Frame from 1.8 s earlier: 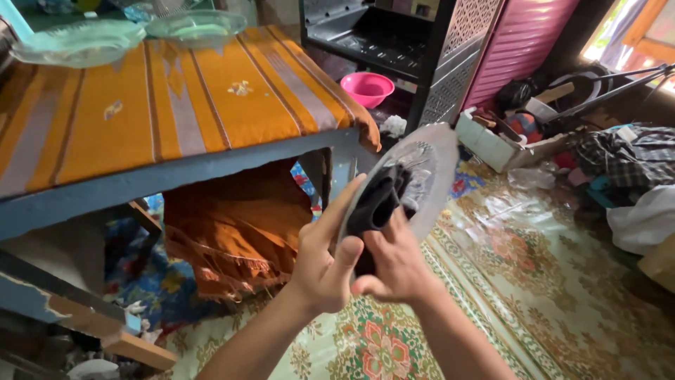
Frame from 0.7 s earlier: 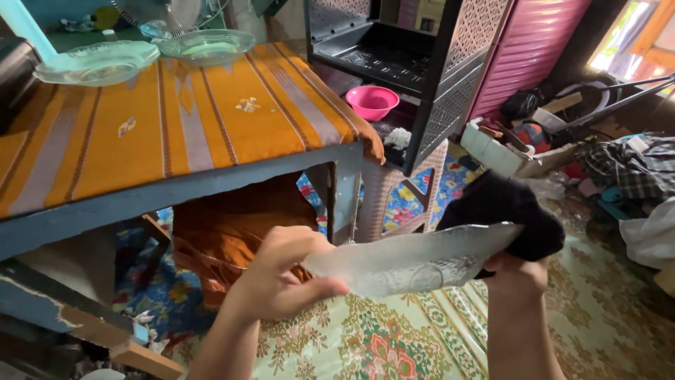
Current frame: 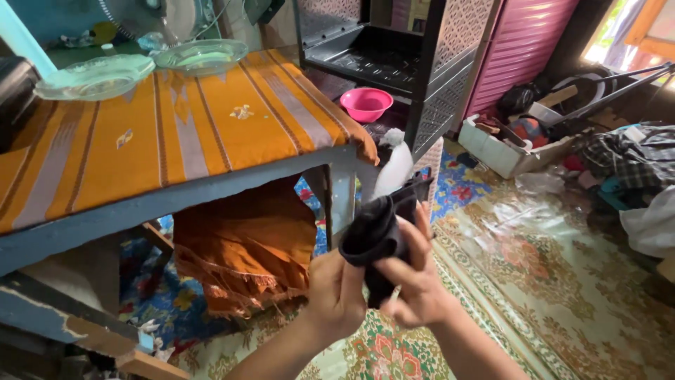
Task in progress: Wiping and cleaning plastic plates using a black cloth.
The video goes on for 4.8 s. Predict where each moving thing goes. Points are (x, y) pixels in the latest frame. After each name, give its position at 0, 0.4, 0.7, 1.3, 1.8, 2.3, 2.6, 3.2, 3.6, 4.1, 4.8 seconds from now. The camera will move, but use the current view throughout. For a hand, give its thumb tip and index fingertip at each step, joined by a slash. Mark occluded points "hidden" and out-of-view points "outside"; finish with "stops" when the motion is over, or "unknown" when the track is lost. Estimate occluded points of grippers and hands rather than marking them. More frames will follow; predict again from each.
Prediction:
clear scalloped plastic plate: (386, 195) (394, 211) (417, 241) (388, 222) (394, 217) (386, 229) (398, 237) (392, 239) (404, 234) (401, 238) (405, 348)
black cloth: (382, 232) (407, 234) (456, 214) (409, 222) (404, 230) (410, 233) (433, 222) (425, 246) (432, 239) (427, 247) (447, 335)
left hand: (353, 254)/(373, 255) (363, 265)/(384, 261) (386, 280)/(395, 285) (376, 260)/(386, 260) (391, 264)/(390, 270) (396, 269)/(394, 273) (406, 276)/(400, 280) (410, 289)/(409, 274) (395, 277)/(396, 277) (386, 274)/(392, 278) (397, 375)/(405, 374)
right hand: (384, 307)/(377, 259) (397, 284)/(402, 248) (464, 243)/(466, 199) (399, 274)/(412, 223) (390, 283)/(394, 239) (389, 280)/(391, 245) (428, 261)/(440, 219) (399, 284)/(433, 260) (432, 266)/(443, 224) (416, 295)/(434, 260) (439, 370)/(458, 331)

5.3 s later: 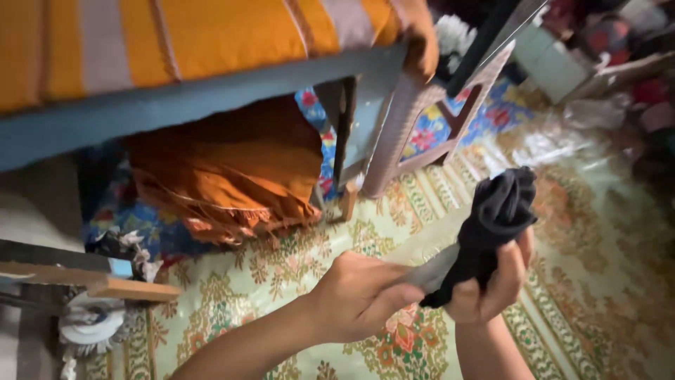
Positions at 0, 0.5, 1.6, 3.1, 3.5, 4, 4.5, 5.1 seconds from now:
clear scalloped plastic plate: (430, 259) (454, 199) (420, 197) (354, 43) outside outside hidden hidden
black cloth: (488, 227) (546, 148) (409, 231) (466, 139) (396, 18) (166, 52) outside outside
left hand: (417, 292)/(425, 279) (399, 240)/(422, 233) (377, 251)/(382, 254) (223, 153)/outside (223, 211)/outside outside unknown
right hand: (466, 282)/(510, 243) (526, 216)/(588, 143) (396, 268)/(419, 236) (466, 102)/(482, 51) (320, 153)/(353, 36) (214, 184)/(158, 88) outside outside

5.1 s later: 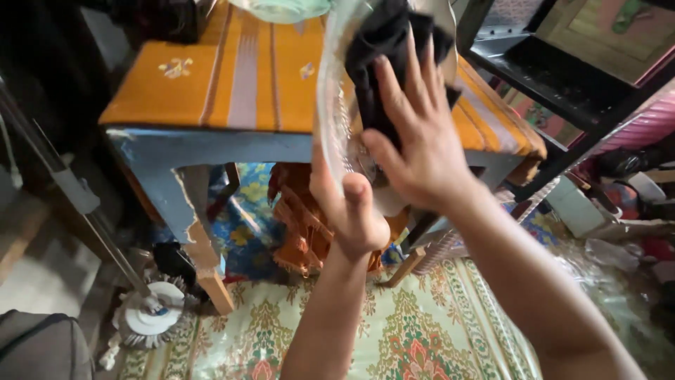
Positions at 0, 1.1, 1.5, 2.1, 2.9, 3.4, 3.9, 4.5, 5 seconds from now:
clear scalloped plastic plate: (359, 95) (535, 153) outside hidden hidden hidden hidden hidden hidden
black cloth: (390, 63) (523, 152) (647, 30) hidden hidden hidden hidden hidden hidden
left hand: (345, 182)/(324, 96) (518, 171)/(495, 131) outside unknown
right hand: (365, 135)/(379, 58) (480, 187)/(509, 146) (593, 90)/(621, 28) unknown

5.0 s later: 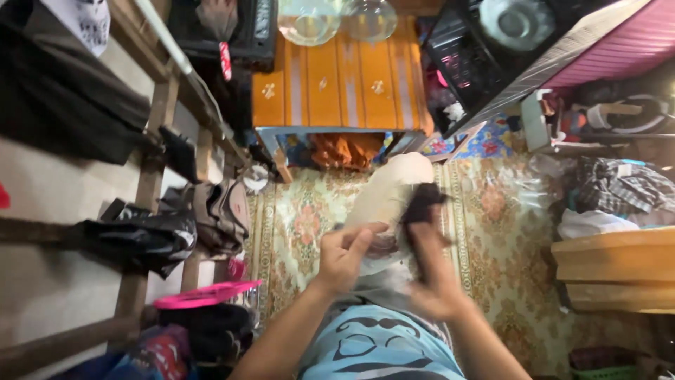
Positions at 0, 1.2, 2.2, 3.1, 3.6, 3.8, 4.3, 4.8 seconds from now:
clear scalloped plastic plate: (388, 201) (599, 214) (448, 179) (358, 239) (387, 236) (449, 220) (576, 247) (576, 272)
black cloth: (422, 216) (607, 240) (442, 208) (387, 218) (407, 203) (463, 217) (578, 283) (585, 302)
left hand: (368, 234)/(384, 231) (560, 234)/(543, 256) (432, 222)/(426, 235) (347, 249)/(360, 251) (373, 250)/(379, 251) (422, 250)/(437, 243) (542, 312)/(563, 277) (559, 251)/(561, 222)
right hand: (404, 284)/(417, 231) (584, 265)/(604, 249) (443, 237)/(448, 207) (382, 251)/(385, 222) (405, 232)/(411, 199) (469, 231)/(476, 193) (604, 289)/(596, 267) (608, 303)/(595, 288)

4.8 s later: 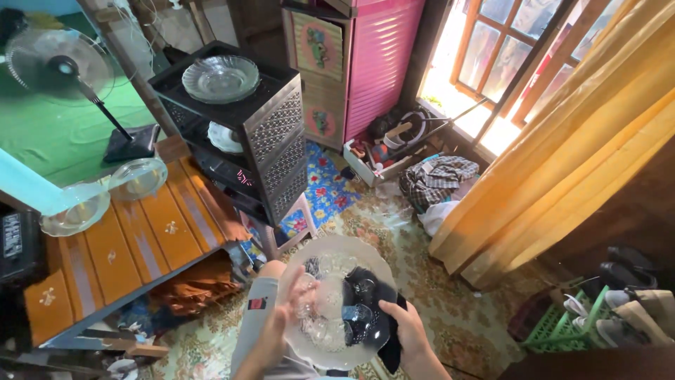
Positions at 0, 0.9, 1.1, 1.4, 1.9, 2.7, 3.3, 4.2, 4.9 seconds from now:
clear scalloped plastic plate: (335, 301) (272, 309) (128, 358) outside outside outside (265, 285) (204, 322) outside
black cloth: (374, 315) (255, 285) (167, 319) outside outside (177, 328) (285, 309) (284, 228) outside
left hand: (277, 307)/(296, 271) (218, 324)/(241, 289) outside/(116, 342) outside outside outside/(127, 364) (201, 320)/(230, 283) (183, 379)/(197, 350) outside
right hand: (385, 304)/(377, 296) (247, 335)/(238, 294) outside/(146, 333) outside outside outside/(165, 336) (308, 336)/(287, 321) (289, 247)/(278, 224) outside

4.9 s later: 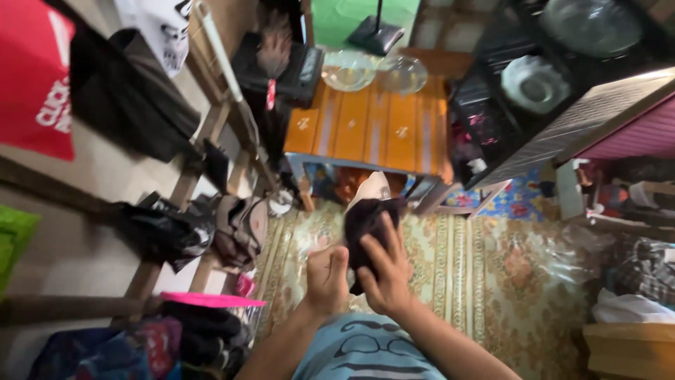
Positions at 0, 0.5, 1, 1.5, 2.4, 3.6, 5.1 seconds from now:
clear scalloped plastic plate: (367, 206) (343, 215) (405, 243) (411, 249) (413, 207) (460, 236) (487, 248)
black cloth: (369, 230) (348, 246) (422, 250) (427, 244) (418, 232) (480, 215) (483, 254)
left hand: (341, 248)/(358, 257) (329, 261)/(348, 261) (419, 279)/(417, 281) (426, 277)/(426, 279) (404, 242)/(397, 263) (446, 255)/(453, 252) (520, 330)/(519, 288)
right hand: (369, 261)/(379, 228) (342, 279)/(343, 257) (418, 277)/(426, 251) (428, 271)/(426, 242) (420, 259)/(429, 230) (481, 242)/(480, 210) (528, 284)/(495, 247)

